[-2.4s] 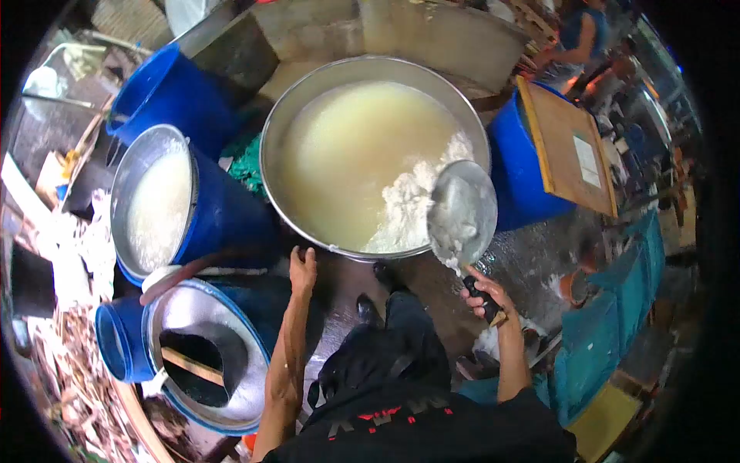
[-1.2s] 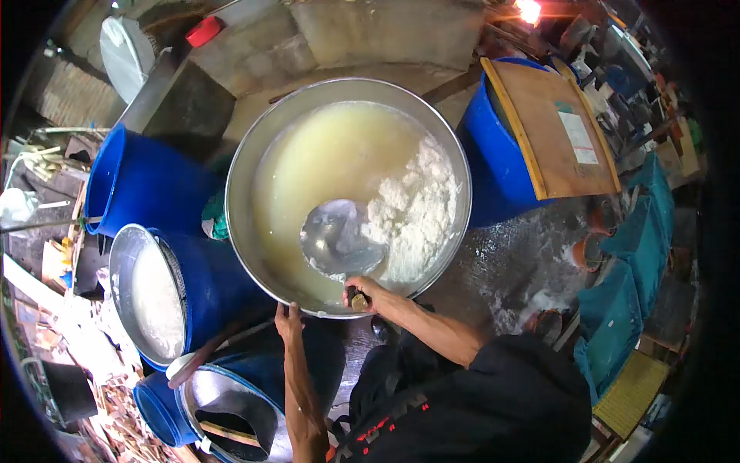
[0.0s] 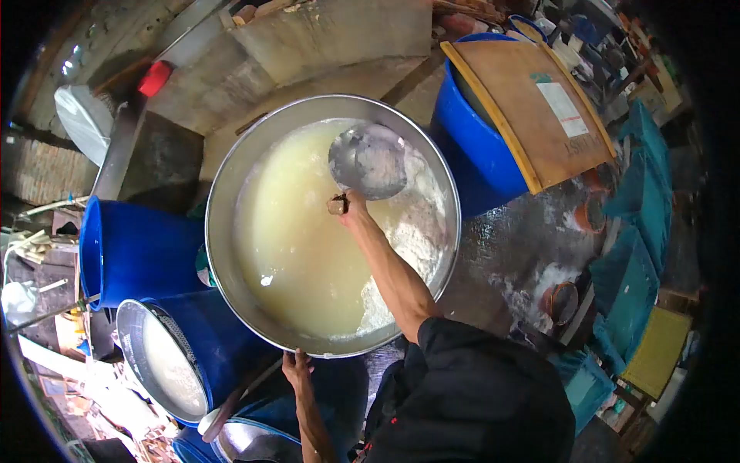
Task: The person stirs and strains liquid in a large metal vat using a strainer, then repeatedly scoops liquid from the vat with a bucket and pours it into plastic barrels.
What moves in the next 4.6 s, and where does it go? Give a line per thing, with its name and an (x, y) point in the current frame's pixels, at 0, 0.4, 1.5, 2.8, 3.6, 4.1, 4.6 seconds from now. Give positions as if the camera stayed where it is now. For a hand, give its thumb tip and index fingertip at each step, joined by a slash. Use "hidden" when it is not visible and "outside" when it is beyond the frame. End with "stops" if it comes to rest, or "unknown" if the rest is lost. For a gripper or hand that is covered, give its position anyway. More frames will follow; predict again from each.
metal skimmer with black handle: (368, 163) (394, 194) (449, 288) (368, 174) (395, 213) (387, 257) (358, 290)
right hand: (342, 189)/(343, 189) (350, 219)/(354, 221) (454, 346)/(441, 342) (339, 140)/(336, 148) (386, 155)/(369, 169) (420, 207)/(409, 207) (405, 277)/(413, 274)

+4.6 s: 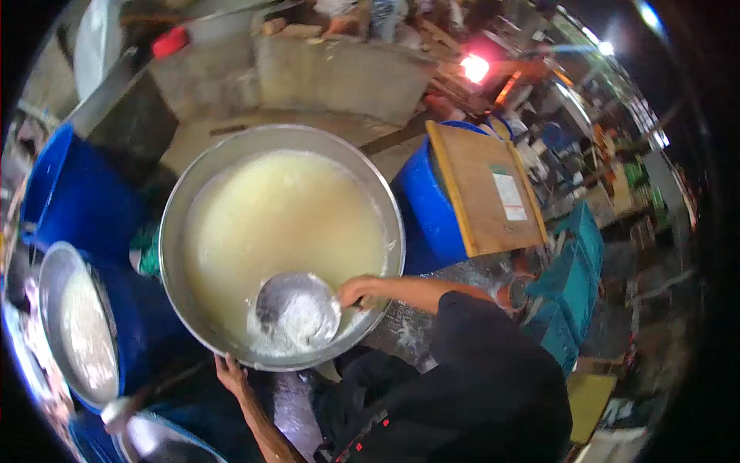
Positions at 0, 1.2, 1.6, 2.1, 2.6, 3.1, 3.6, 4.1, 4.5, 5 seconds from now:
metal skimmer with black handle: (297, 310) (369, 263) (302, 245) (238, 267) (253, 307) (404, 306) (439, 336) (472, 318) (479, 328) (496, 342)
left hand: (229, 350)/(223, 343) (228, 349)/(222, 343) (228, 350)/(218, 346) (228, 351)/(219, 346) (228, 350)/(224, 343) (259, 362)/(247, 349) (445, 407)/(467, 387) (508, 324)/(503, 305) (493, 271)/(479, 257) (462, 233)/(452, 235)
right hand: (343, 308)/(351, 306) (393, 319)/(389, 309) (327, 282)/(328, 278) (274, 290)/(273, 286) (294, 330)/(296, 332) (420, 380)/(399, 374) (441, 365)/(436, 370) (495, 326)/(483, 329) (501, 324)/(499, 322) (516, 325)/(513, 325)

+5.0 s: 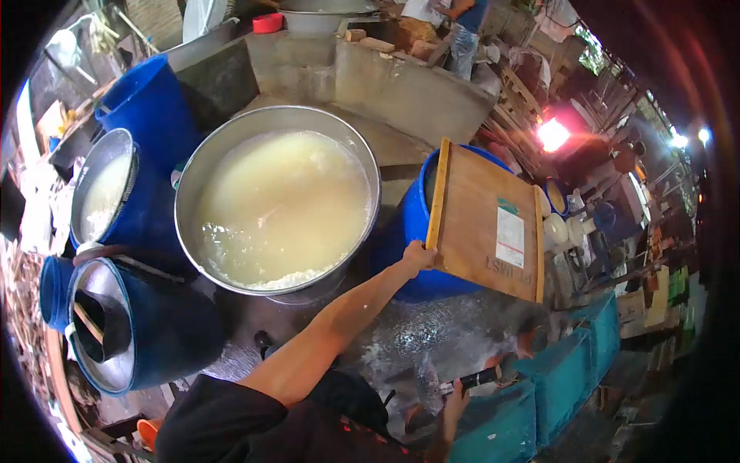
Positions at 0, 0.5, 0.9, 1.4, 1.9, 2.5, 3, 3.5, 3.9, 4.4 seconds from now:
metal skimmer with black handle: (430, 384) (433, 320) (429, 297) (416, 301) (402, 305) stops
large round mesh strainer basket: (104, 189) (104, 189) (104, 189) (104, 189) (102, 186) (112, 172) (84, 150) (149, 139) (245, 192) hidden
wooden board with white label: (487, 222) (489, 209) (480, 202) stops
left hand: (432, 244)/(424, 245) (428, 201)/(425, 200) (405, 212)/(405, 204) (177, 304)/(176, 299) (110, 204)/(104, 199) (103, 173)/(105, 176) (54, 162)/(58, 158) (147, 186)/(143, 180) (143, 246)/(130, 224) unknown
right hand: (458, 375)/(457, 375) (454, 295)/(472, 288) (448, 286)/(463, 282) (435, 297)/(449, 287) (326, 310)/(328, 302) (327, 398)/(327, 397) (327, 349)/(332, 343) (202, 149)/(213, 156) (279, 234)/(282, 229) unknown

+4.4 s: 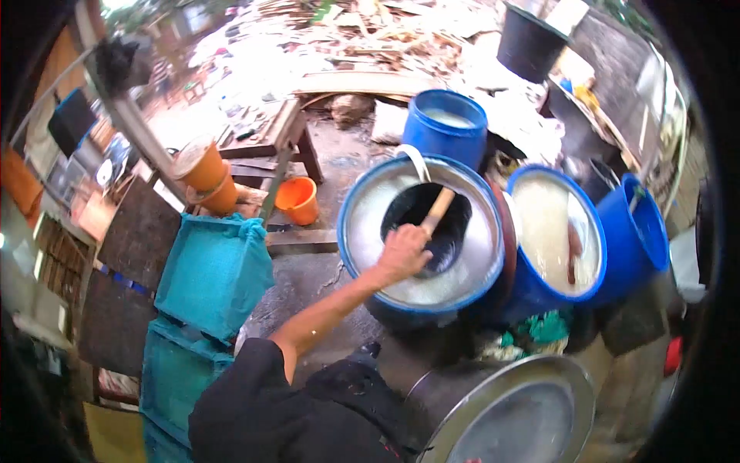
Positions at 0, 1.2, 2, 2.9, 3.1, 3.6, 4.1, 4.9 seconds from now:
black bucket with wooden crossbar handle: hidden (429, 232) (430, 232) (438, 236) (440, 240) (534, 270) outside (496, 440)

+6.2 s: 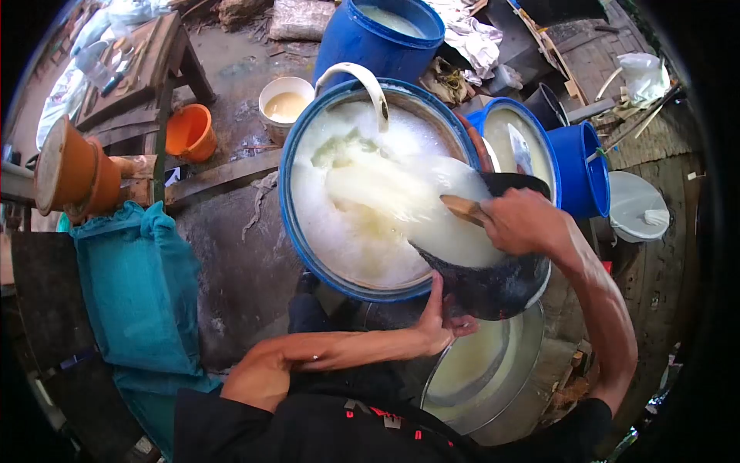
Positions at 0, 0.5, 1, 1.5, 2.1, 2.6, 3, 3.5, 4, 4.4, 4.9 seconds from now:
black bucket with wooden crossbar handle: (483, 247) (502, 274) (525, 350) (498, 375) (468, 348) (495, 356) (515, 329) (494, 266) (508, 262) (543, 342) (506, 370)
left hand: (434, 272)/(457, 278) (462, 292)/(478, 304) (310, 210)/(293, 188) (321, 195)/(293, 179) (307, 195)/(291, 182) (399, 262)/(404, 247) (471, 317)/(464, 306) (440, 274)/(455, 286) (458, 274)/(465, 285) (414, 267)/(418, 251) (374, 252)/(359, 227)
right hand: (492, 221)/(494, 206) (494, 216)/(496, 210) (532, 372)/(532, 362) (484, 377)/(493, 373) (460, 348)/(466, 344) (507, 367)/(504, 363) (535, 350)/(544, 325) (503, 214)/(505, 211) (511, 203)/(510, 187) (544, 366)/(542, 356) (487, 373)/(492, 370)

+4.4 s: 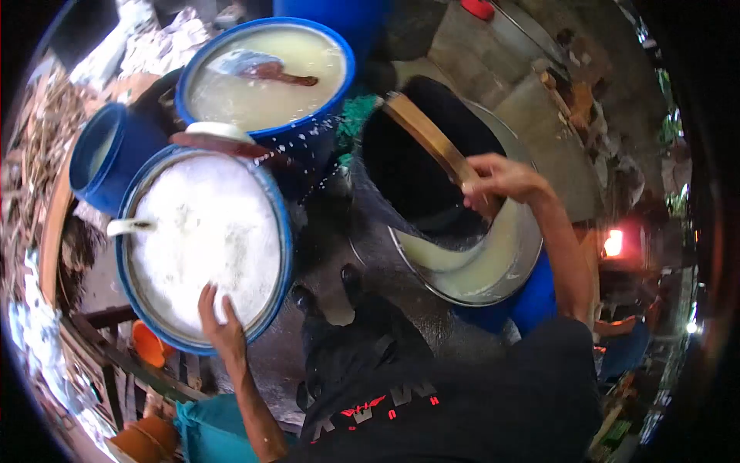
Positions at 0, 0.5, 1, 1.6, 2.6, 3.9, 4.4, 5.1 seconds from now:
black bucket with wooden crossbar handle: (425, 164) (491, 178) (441, 201) (445, 210) (237, 247) (493, 192) (450, 213) (445, 215)
left hand: (225, 297)/(213, 285) (215, 311)/(192, 312) (211, 314)/(196, 315) (280, 289)/(267, 276) (241, 296)/(293, 267) (266, 390)/(269, 397) (282, 378)/(280, 380) (354, 271)/(351, 258)
right hand: (461, 184)/(451, 171) (478, 204)/(480, 195) (426, 219)/(429, 221) (467, 206)/(467, 212) (173, 253)/(183, 229) (484, 206)/(488, 201) (433, 232)/(436, 226) (471, 215)/(468, 223)

